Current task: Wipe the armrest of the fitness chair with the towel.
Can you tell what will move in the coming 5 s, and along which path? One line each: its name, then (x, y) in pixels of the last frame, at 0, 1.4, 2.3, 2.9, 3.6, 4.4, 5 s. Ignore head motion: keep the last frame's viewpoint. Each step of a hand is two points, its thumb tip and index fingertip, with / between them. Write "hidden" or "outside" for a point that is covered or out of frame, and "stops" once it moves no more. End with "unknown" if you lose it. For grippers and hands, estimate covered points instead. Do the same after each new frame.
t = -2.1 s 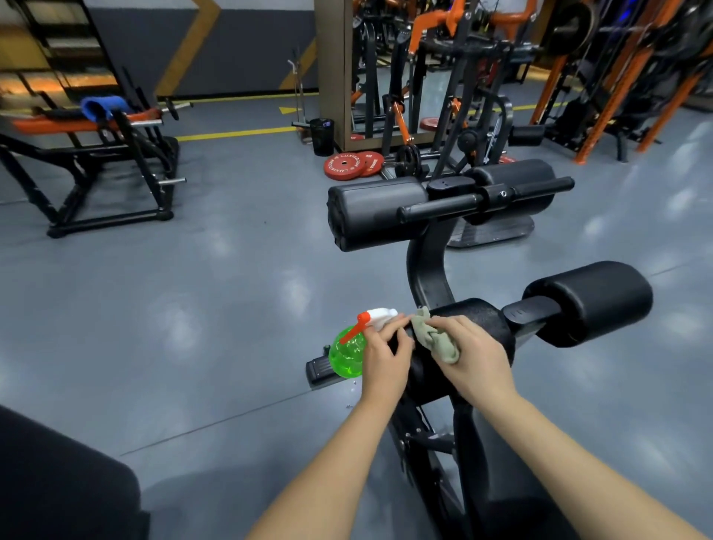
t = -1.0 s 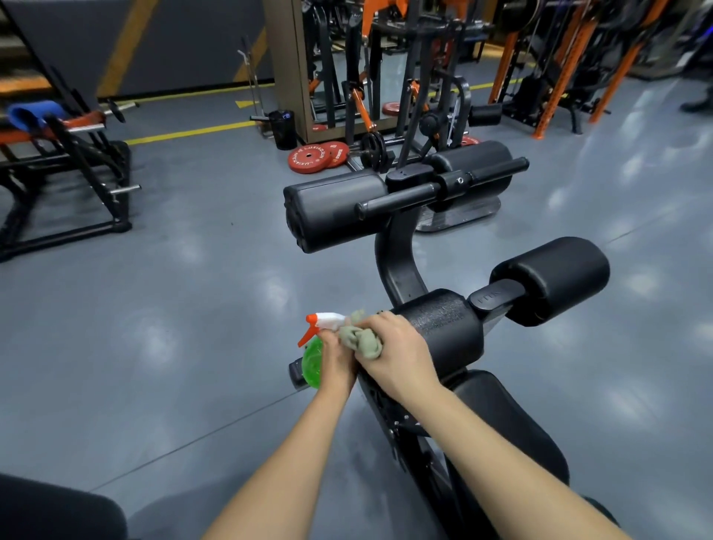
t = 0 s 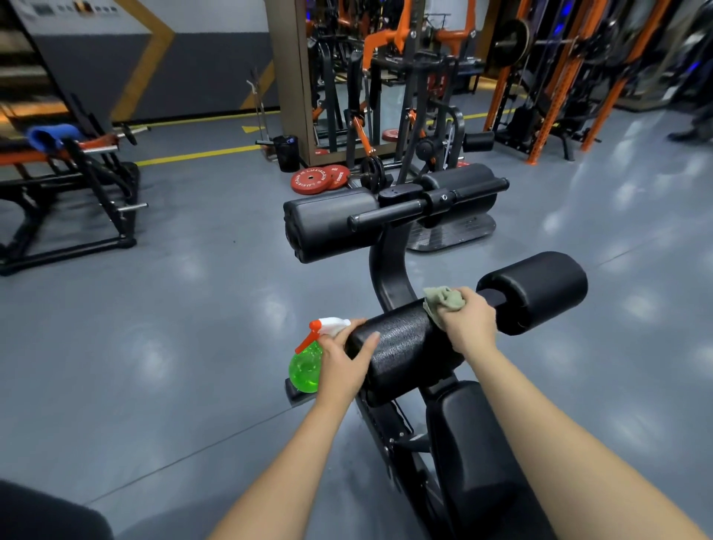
pale green towel: (442, 302) (414, 302) (380, 318) (386, 323) (437, 305) (405, 317) (425, 318)
left hand: (376, 334)/(365, 323) (384, 330)/(360, 313) (363, 323)/(358, 323) (359, 320)/(345, 325) (359, 319)/(341, 328) (350, 328)/(327, 332) (350, 327)/(329, 332)
right hand: (444, 305)/(447, 303) (416, 302)/(430, 302) (379, 326)/(389, 320) (380, 327)/(392, 323) (438, 312)/(449, 304) (409, 325)/(415, 312) (433, 334)/(430, 318)

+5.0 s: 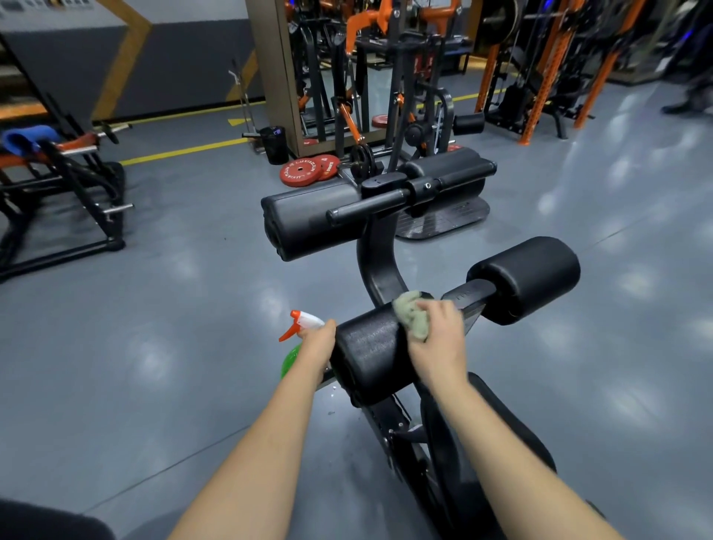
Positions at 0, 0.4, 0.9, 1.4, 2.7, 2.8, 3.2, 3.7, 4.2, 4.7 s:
green spray bottle with white and orange nozzle: (296, 352) (307, 337) (287, 341) (292, 351) (302, 347) (298, 346) (288, 388) outside outside (650, 436)
pale green towel: (411, 314) (426, 298) (366, 336) (392, 347) (414, 312) (410, 315) (381, 443) outside outside (675, 526)
left hand: (335, 326)/(315, 332) (333, 329)/(331, 332) (329, 319)/(311, 323) (367, 335)/(347, 310) (337, 330)/(325, 334) (324, 316)/(318, 335) (307, 345)/(305, 365) (517, 497)/(511, 515) outside (710, 482)/(695, 498)
right hand: (420, 330)/(416, 313) (426, 305)/(430, 293) (375, 341)/(367, 329) (394, 366)/(390, 344) (422, 323)/(415, 305) (417, 328)/(411, 311) (385, 456)/(378, 429) outside outside (650, 497)/(648, 419)

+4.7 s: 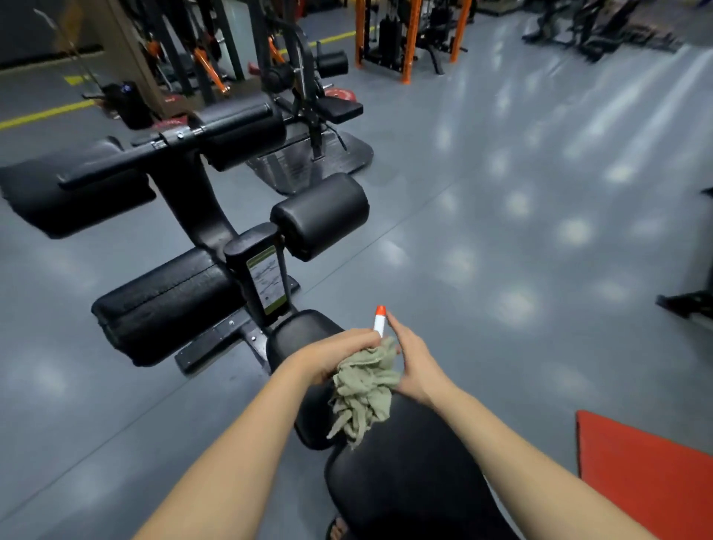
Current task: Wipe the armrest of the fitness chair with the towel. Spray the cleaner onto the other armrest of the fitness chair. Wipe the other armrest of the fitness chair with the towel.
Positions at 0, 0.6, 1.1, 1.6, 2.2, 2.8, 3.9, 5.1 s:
green spray bottle with white and orange nozzle: (380, 327) (355, 314) (385, 261) (408, 225) (370, 217) (283, 172) (226, 211) (245, 212)
pale green towel: (363, 389) (288, 313) (276, 233) (284, 234) (373, 258) (338, 182) (325, 184) (320, 178)
left hand: (381, 350)/(388, 364) (279, 278)/(291, 273) (270, 215)/(258, 221) (274, 215)/(262, 222) (361, 214)/(348, 207) (296, 161)/(293, 170) (259, 203)/(232, 199) (256, 214)/(251, 218)
right hand: (374, 373)/(382, 314) (344, 290)/(353, 271) (366, 233)/(371, 241) (380, 201)/(381, 211) (329, 181)/(303, 181) (338, 164)/(322, 190) (331, 181)/(331, 176) (325, 176)/(327, 171)

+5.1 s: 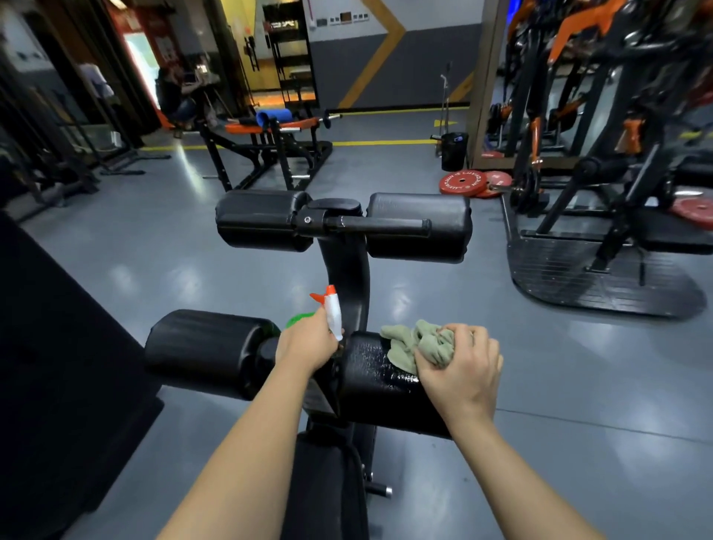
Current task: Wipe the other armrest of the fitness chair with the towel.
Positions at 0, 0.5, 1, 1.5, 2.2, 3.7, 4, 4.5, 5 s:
pale green towel: (419, 344) (419, 351) (447, 355) (435, 347) (439, 349) (420, 344) (364, 351) (379, 348) (440, 355)
left hand: (331, 328)/(327, 327) (334, 328)/(332, 333) (329, 331)/(329, 333) (330, 330)/(328, 335) (347, 322)/(333, 329) (347, 316)/(328, 330) (342, 319)/(327, 332) stops
right hand: (422, 348)/(443, 341) (414, 359)/(439, 343) (453, 341)/(477, 355) (451, 363)/(443, 327) (434, 360)/(455, 361) (415, 351)/(433, 345) (372, 355)/(377, 347) (384, 354)/(394, 345) (440, 348)/(452, 355)

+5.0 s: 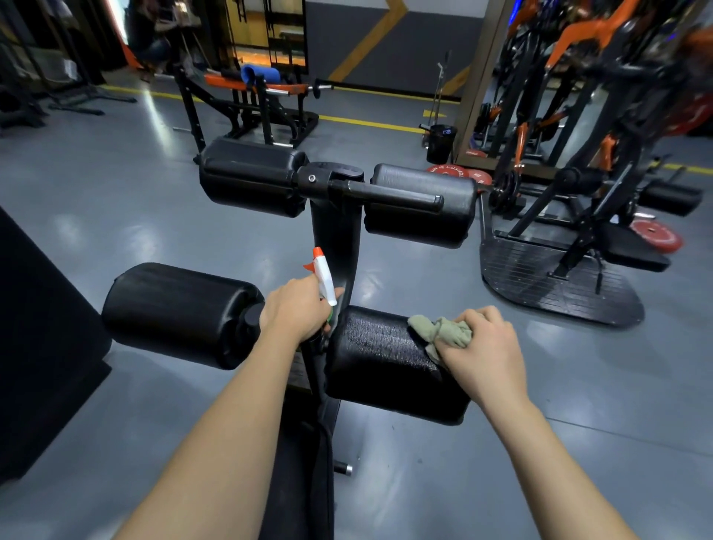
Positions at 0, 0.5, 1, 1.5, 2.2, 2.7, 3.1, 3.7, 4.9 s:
pale green towel: (441, 334) (395, 342) (375, 337) (442, 340) (451, 353) (346, 346) (451, 369) (369, 344) (400, 304)
right hand: (442, 327)/(453, 335) (400, 351)/(408, 337) (392, 354)/(382, 327) (448, 353)/(452, 335) (460, 356)/(456, 341) (367, 366)/(355, 335) (464, 387)/(454, 355) (379, 360)/(374, 331) (407, 305)/(410, 304)

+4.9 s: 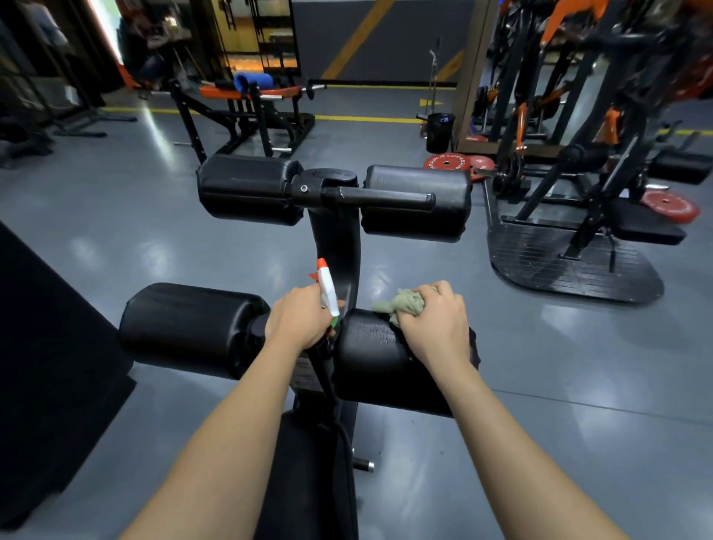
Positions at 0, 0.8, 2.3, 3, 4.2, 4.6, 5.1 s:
green spray bottle with white and orange nozzle: (329, 294) (330, 294) (324, 296) (315, 290) (319, 304) stops
pale green towel: (401, 304) (400, 316) (359, 330) (392, 310) (370, 320) (381, 324) (442, 331)
left hand: (339, 300)/(323, 309) (341, 298)/(324, 309) (332, 309)/(331, 305) (326, 294)/(310, 306) (325, 300)/(319, 303) stops
right hand: (408, 305)/(411, 303) (403, 328)/(410, 305) (380, 358)/(370, 325) (400, 331)/(407, 310) (386, 343)/(396, 325) (390, 352)/(400, 327) (445, 351)/(458, 335)

